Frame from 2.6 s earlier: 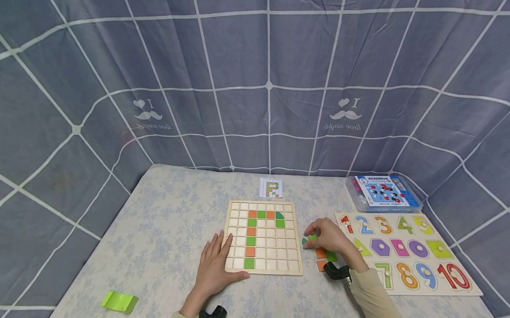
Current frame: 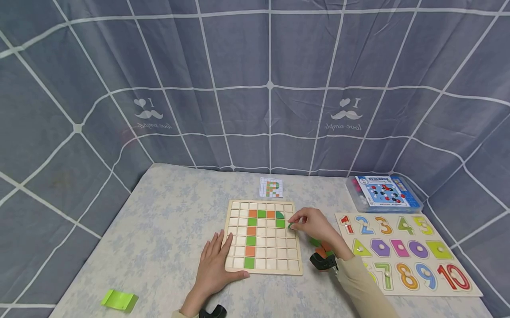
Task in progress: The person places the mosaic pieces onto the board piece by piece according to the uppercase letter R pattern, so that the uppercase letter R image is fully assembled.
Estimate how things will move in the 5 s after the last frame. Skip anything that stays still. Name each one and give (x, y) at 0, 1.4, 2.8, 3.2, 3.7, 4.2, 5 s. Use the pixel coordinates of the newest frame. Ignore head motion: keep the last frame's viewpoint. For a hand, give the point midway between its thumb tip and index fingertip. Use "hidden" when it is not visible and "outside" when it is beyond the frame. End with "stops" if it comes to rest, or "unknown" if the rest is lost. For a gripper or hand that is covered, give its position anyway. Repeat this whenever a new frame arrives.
dark green quarter-circle tile: (290, 226) (280, 232) stops
right hand: (287, 227) (277, 233) (277, 234) (284, 232) (303, 230) (314, 236) (320, 244)

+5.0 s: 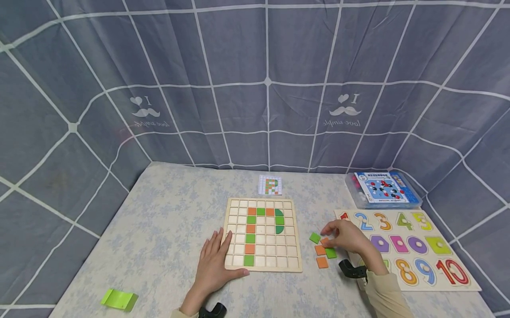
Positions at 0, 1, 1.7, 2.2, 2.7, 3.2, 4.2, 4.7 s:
orange square tile: (325, 242) (325, 241) (325, 241) (327, 242) (305, 228) (279, 225) (270, 230) (271, 230)
right hand: (319, 242) (320, 243) (322, 244) (323, 242) (301, 229) (277, 225) (268, 229) (269, 228)

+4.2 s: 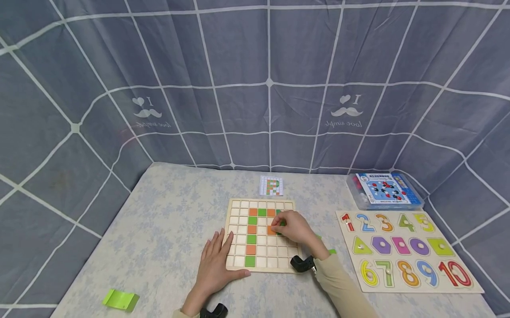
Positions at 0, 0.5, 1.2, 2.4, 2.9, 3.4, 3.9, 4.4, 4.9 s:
light green square tile: (316, 239) (316, 239) (316, 239) (316, 239) (317, 237) (316, 238) (316, 237) (315, 238) (291, 229)
right hand: (269, 230) (270, 229) (271, 229) (309, 233) (311, 237) (310, 239) (311, 239) (311, 236) (285, 227)

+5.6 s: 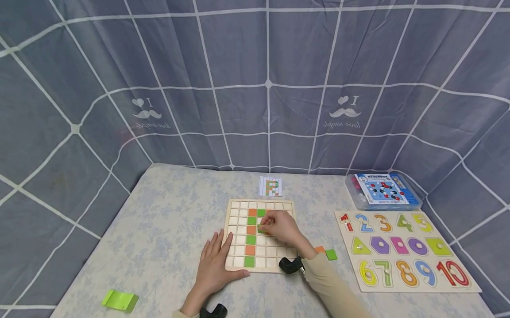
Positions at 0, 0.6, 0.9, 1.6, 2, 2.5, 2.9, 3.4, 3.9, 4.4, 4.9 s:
right hand: (257, 228) (257, 229) (257, 230) (258, 230) (261, 226) (286, 226) (304, 234) (311, 243) (313, 249) stops

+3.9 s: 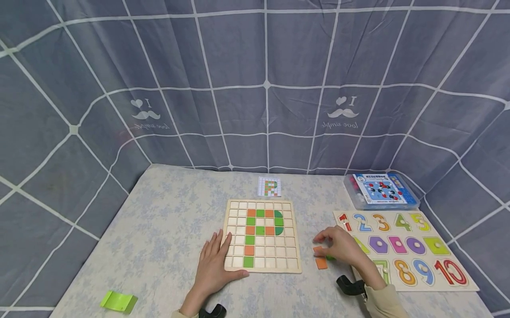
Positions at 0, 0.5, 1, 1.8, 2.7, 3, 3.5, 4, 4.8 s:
orange square tile: (318, 250) (318, 250) (318, 248) (301, 238) (258, 239) stops
right hand: (312, 249) (312, 250) (313, 251) (295, 240) (255, 240) (255, 240) (257, 239) (257, 240) (273, 236)

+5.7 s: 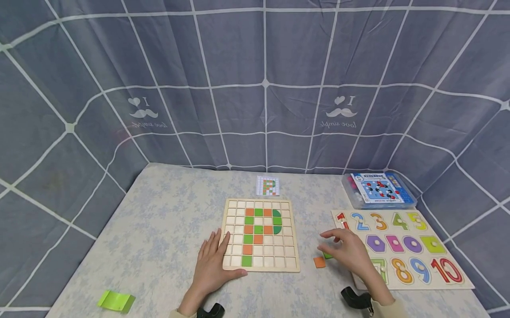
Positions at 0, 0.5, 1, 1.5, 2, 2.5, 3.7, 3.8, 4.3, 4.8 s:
light green square tile: (328, 256) (328, 256) (327, 251) (328, 252) (327, 253) (327, 252) (278, 243) (274, 244) (269, 250) (269, 250)
right hand: (317, 242) (320, 246) (321, 251) (324, 253) (324, 256) (323, 255) (276, 244) (272, 245) (266, 248) (267, 250)

